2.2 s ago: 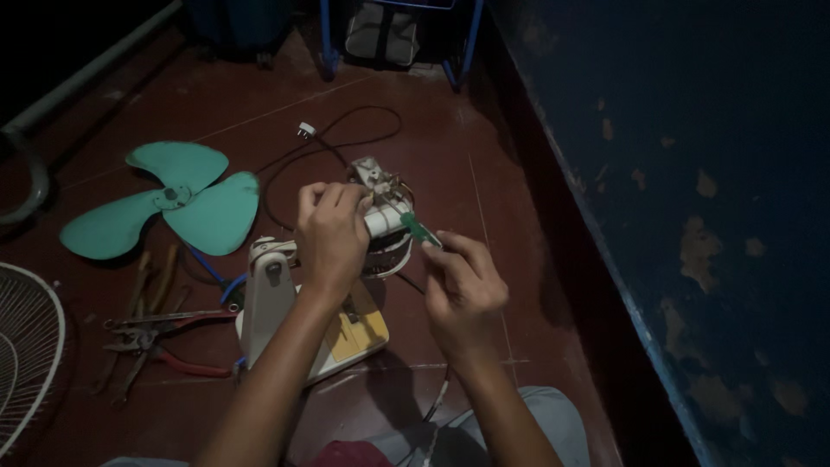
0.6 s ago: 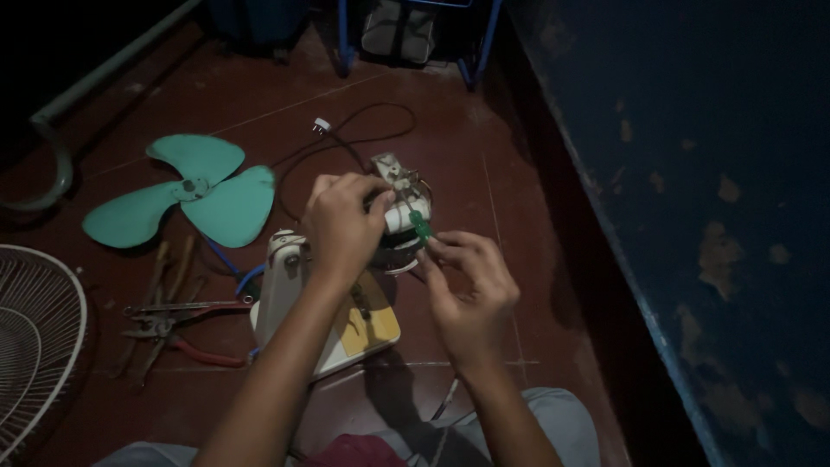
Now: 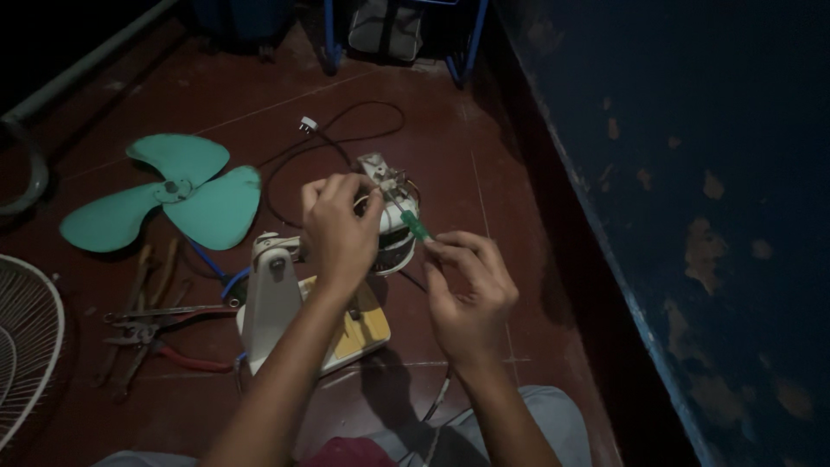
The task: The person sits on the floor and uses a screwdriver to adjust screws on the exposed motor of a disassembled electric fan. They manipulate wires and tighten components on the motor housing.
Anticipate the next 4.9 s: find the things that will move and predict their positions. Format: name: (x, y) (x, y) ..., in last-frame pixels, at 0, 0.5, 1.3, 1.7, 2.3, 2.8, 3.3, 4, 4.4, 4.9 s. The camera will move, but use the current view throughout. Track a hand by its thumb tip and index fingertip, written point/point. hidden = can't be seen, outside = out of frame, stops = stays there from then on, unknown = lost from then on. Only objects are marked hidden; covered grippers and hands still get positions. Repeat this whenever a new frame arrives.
green-handled screwdriver: (414, 224) (416, 226) (415, 230) (449, 247) (449, 246) (456, 249) (468, 242) (521, 220) (495, 225) (487, 220)
left hand: (378, 193)/(371, 192) (378, 196)/(369, 194) (369, 197)/(370, 192) (373, 197)/(372, 192) (383, 201)/(377, 196) (372, 202)/(367, 200) (327, 213)/(317, 204) (338, 211)/(359, 215) (340, 208)/(350, 202) (386, 224)/(386, 191)
right hand: (432, 262)/(431, 245) (429, 258)/(433, 245) (434, 266)/(430, 256) (483, 259)/(490, 251) (489, 261)/(490, 254) (494, 268)/(495, 265) (499, 266)/(495, 253) (539, 241)/(553, 228) (514, 245)/(524, 230) (504, 239)/(518, 228)

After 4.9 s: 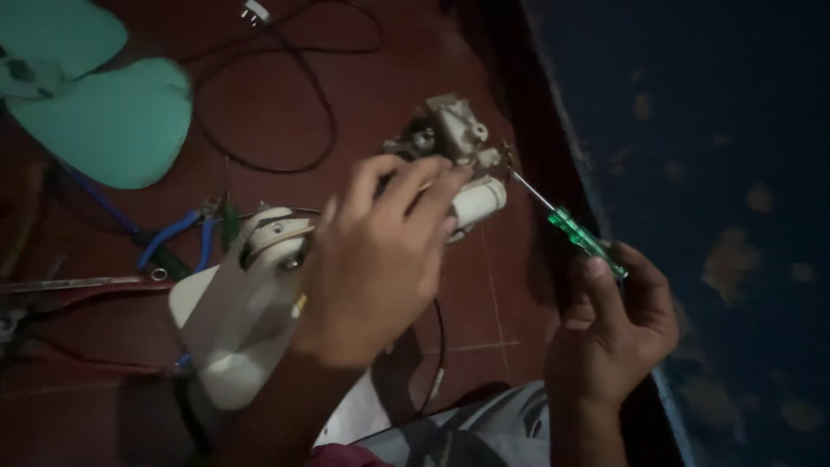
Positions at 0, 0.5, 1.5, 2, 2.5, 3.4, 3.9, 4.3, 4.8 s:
green-handled screwdriver: (568, 226) (559, 231) (543, 232) (526, 232) (496, 226) (489, 224) (498, 225) (477, 230) (473, 233)
left hand: (450, 222)/(462, 172) (442, 229)/(458, 166) (438, 233)/(456, 168) (423, 225)/(446, 169) (435, 185)/(433, 156) (429, 160)/(428, 150) (427, 165)/(427, 154) (463, 233)/(473, 240) (464, 217)/(479, 225)
right hand: (596, 258)/(615, 246) (584, 268)/(603, 257) (574, 269)/(582, 260) (555, 265)/(560, 261) (519, 264)/(534, 256) (510, 259)/(513, 255) (520, 257)/(519, 251) (494, 272)/(496, 267) (502, 283)/(538, 241)

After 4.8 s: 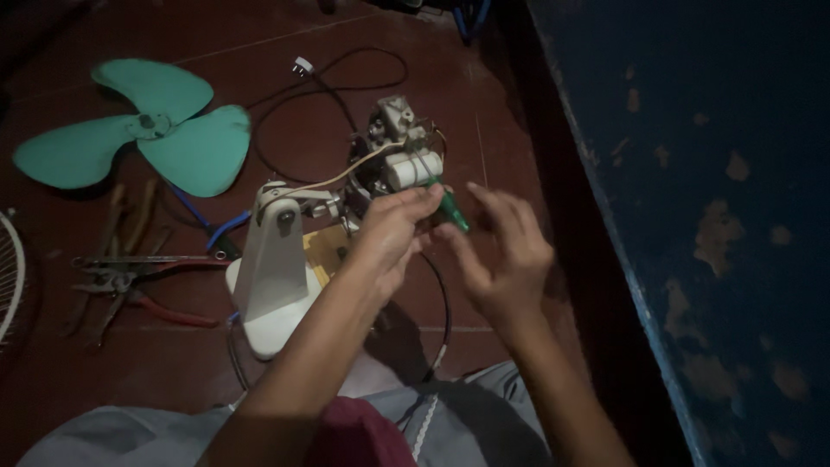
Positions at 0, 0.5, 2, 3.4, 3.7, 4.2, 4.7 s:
green-handled screwdriver: (445, 201) (450, 201) (446, 179) (445, 176) (438, 187) (435, 180) (444, 188)
left hand: (436, 188)/(450, 196) (440, 183)/(458, 196) (410, 195)/(365, 93) (401, 192)/(353, 84) (408, 184)/(358, 97) (447, 191)/(449, 209) (449, 184)/(448, 207)
right hand: (450, 224)/(473, 191) (450, 228)/(455, 215) (464, 207)/(462, 202) (457, 197)/(460, 196) (452, 221)/(447, 216) (446, 204)/(463, 204) (481, 200)/(461, 228)

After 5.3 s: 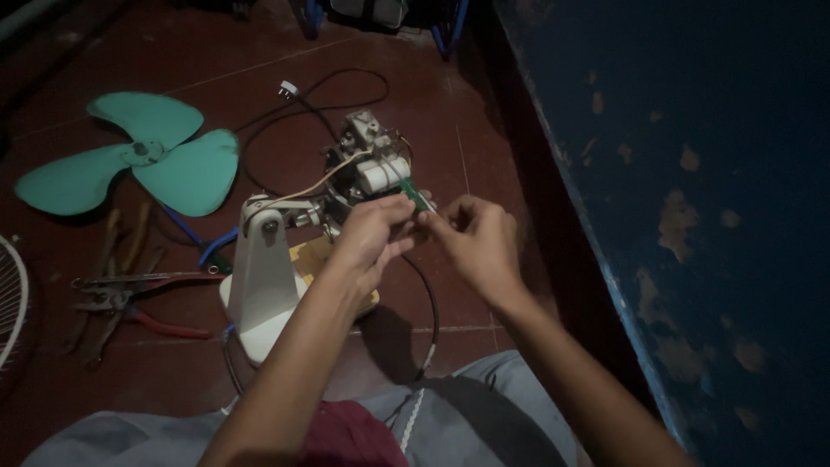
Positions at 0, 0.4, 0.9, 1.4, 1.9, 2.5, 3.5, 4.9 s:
green-handled screwdriver: (414, 193) (412, 201) (405, 191) (411, 187) (403, 184) (414, 180) (404, 180) (406, 177)
left hand: (410, 200)/(425, 203) (410, 194)/(425, 198) (409, 199)/(423, 192) (390, 200)/(332, 113) (388, 198)/(341, 132) stops
right hand: (428, 218)/(446, 230) (413, 228)/(438, 217) (427, 195)/(412, 233) (432, 190)/(432, 232) (410, 203)/(422, 193) (427, 173)/(422, 216) (421, 198)/(419, 192) (406, 176)/(422, 180)

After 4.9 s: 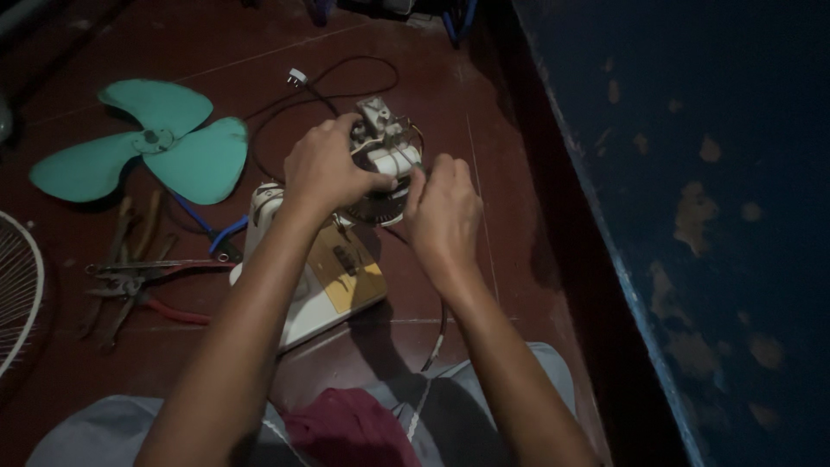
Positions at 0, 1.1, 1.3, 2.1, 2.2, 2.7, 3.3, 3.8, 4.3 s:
right hand: (417, 168)/(433, 173) (415, 188)/(425, 168) (412, 143)/(431, 152) (412, 158)/(430, 164) (411, 161)/(430, 163) (399, 159)/(437, 146) (405, 170)/(425, 172) (413, 158)/(419, 181) (405, 182)/(417, 151)

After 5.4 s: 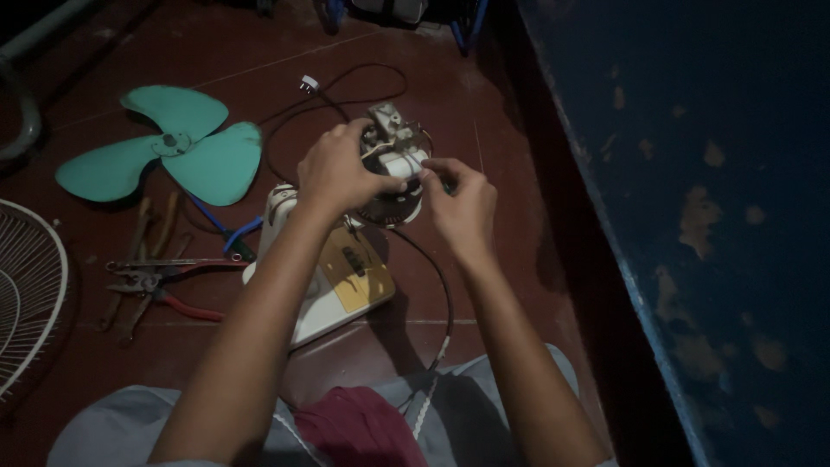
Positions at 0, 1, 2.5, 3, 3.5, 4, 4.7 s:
green-handled screwdriver: (436, 176) (438, 181) (430, 172) (416, 176) (421, 173) (428, 177) (430, 174)
right hand: (425, 173)/(426, 164) (423, 174)/(425, 164) (424, 164)/(428, 162) (418, 185)/(419, 173) (433, 150)/(439, 172) (416, 177)/(436, 172) (415, 166)/(435, 176)

